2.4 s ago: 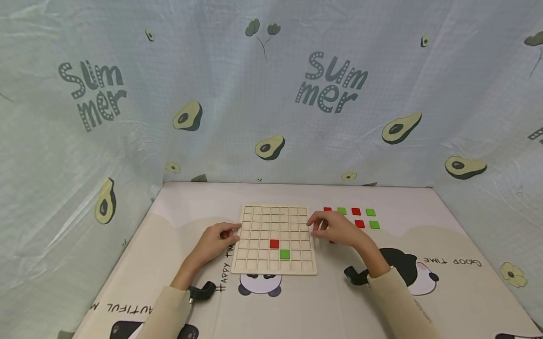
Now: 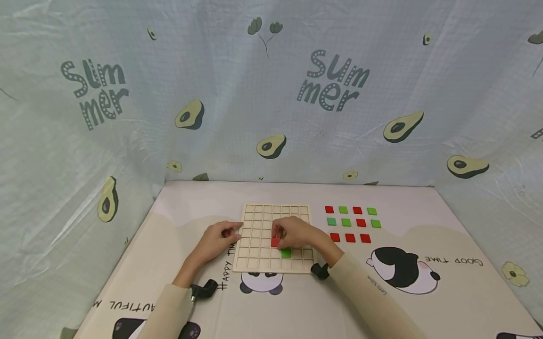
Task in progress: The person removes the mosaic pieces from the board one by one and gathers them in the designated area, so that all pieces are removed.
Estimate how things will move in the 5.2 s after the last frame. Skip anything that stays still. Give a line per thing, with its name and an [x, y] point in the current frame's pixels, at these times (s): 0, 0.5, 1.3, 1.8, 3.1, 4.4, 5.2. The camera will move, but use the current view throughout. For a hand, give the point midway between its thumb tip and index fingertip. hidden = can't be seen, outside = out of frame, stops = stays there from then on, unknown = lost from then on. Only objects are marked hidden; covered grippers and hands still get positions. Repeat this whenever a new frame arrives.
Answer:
red square mosaic tile: [276, 242] [275, 241] [287, 235] [308, 233] [355, 231] [380, 236] [379, 238]
right hand: [272, 243] [272, 242] [283, 236] [304, 233] [353, 233] [376, 239] [376, 239]

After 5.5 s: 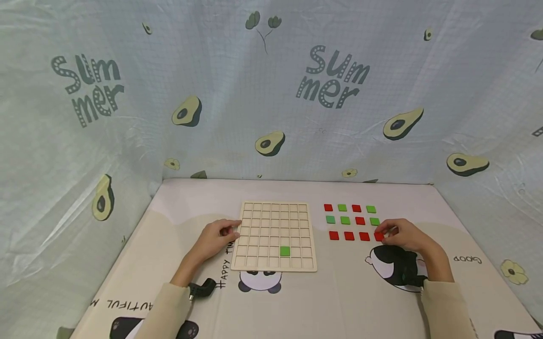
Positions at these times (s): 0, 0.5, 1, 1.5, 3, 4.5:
right hand: [375, 238] [375, 238] [375, 235] [368, 228] [325, 236] [285, 248]

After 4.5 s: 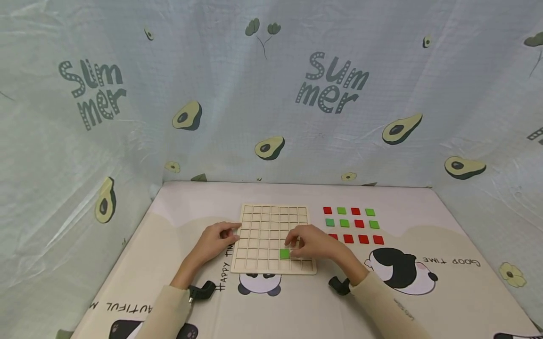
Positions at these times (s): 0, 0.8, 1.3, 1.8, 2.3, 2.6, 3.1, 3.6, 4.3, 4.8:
green square mosaic tile: [284, 254] [284, 254] [285, 254] [285, 254] [285, 253] [285, 252] [293, 245] [316, 240] [338, 246] [338, 253]
right hand: [285, 251] [279, 255] [279, 255] [279, 255] [279, 255] [280, 254] [289, 246] [312, 241] [334, 247] [335, 254]

